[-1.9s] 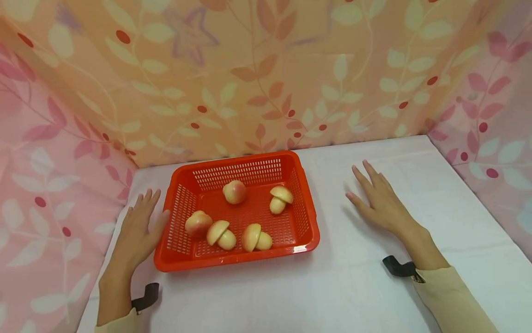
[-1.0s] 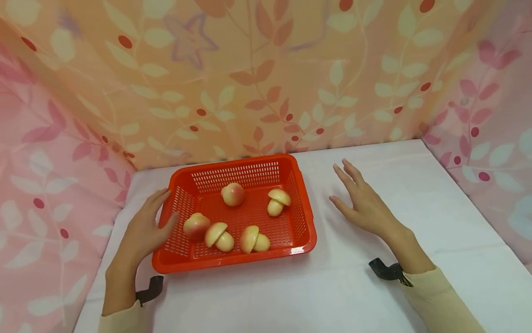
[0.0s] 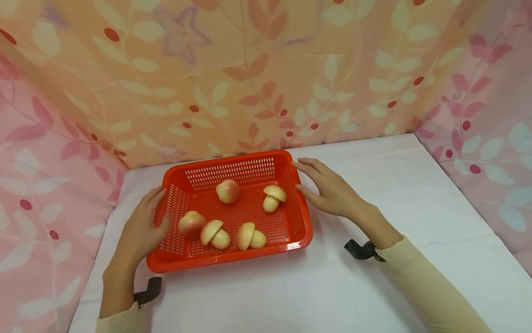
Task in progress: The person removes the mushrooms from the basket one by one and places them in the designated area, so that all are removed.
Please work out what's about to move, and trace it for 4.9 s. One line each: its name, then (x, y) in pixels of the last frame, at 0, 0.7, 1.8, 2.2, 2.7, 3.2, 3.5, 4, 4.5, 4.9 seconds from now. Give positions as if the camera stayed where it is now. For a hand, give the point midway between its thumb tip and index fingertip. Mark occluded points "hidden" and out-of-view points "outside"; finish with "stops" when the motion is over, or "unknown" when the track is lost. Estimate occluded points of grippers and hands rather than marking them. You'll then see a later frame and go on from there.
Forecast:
right hand: (295, 176) (269, 180) (247, 181) (234, 181) (222, 188) (219, 188) (221, 188) (223, 191) (219, 193) (218, 193)

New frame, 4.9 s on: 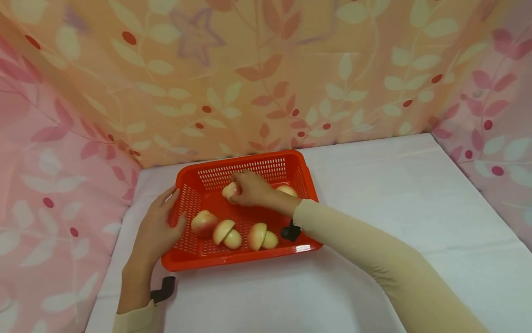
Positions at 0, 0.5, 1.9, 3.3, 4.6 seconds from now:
cream toy mushroom with reddish cap: (232, 192) (229, 194) (238, 193) (261, 185) (287, 183)
right hand: (229, 193) (224, 192) (233, 194) (261, 184) (288, 183)

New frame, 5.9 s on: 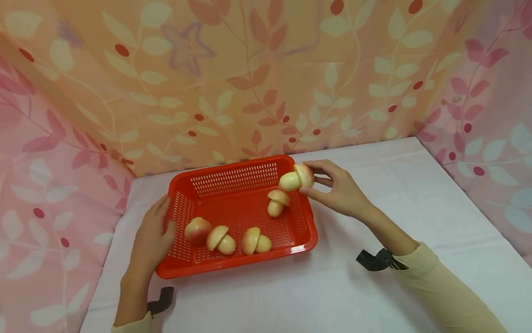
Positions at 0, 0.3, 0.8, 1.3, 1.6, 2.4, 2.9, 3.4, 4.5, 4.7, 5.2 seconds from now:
cream toy mushroom with reddish cap: (297, 179) (302, 177) (306, 179) (317, 178) (321, 179) (328, 181) (332, 185) (337, 189) (337, 194) (340, 193) (343, 194)
right hand: (301, 178) (306, 178) (311, 179) (322, 178) (326, 179) (334, 182) (337, 186) (341, 190) (343, 194) (344, 194) (347, 194)

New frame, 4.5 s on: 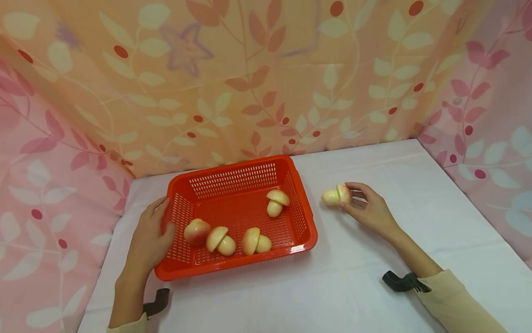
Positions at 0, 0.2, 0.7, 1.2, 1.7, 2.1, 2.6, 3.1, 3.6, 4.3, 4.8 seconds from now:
right hand: (342, 196) (344, 197) (346, 196) (349, 195) (349, 194) (347, 191) (344, 192) (343, 188) (337, 182) (325, 181) (318, 183)

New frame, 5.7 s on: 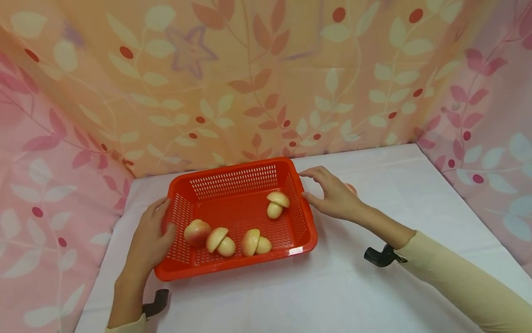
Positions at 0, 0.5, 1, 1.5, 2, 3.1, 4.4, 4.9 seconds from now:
right hand: (301, 186) (293, 186) (287, 185) (281, 187) (274, 189) (267, 195) (267, 205) (261, 208)

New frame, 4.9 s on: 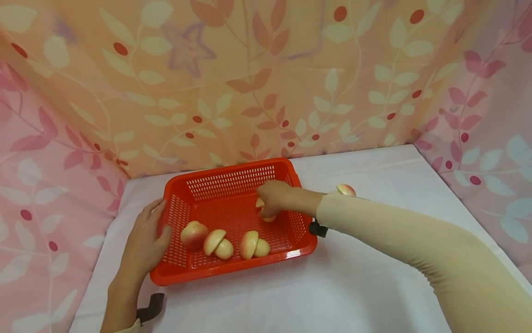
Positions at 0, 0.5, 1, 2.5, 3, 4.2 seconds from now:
cream toy mushroom with reddish cap: (265, 208) (260, 208) (254, 211) (255, 203) (258, 200) (268, 194)
right hand: (260, 210) (256, 207) (250, 209) (253, 202) (255, 199) (264, 195)

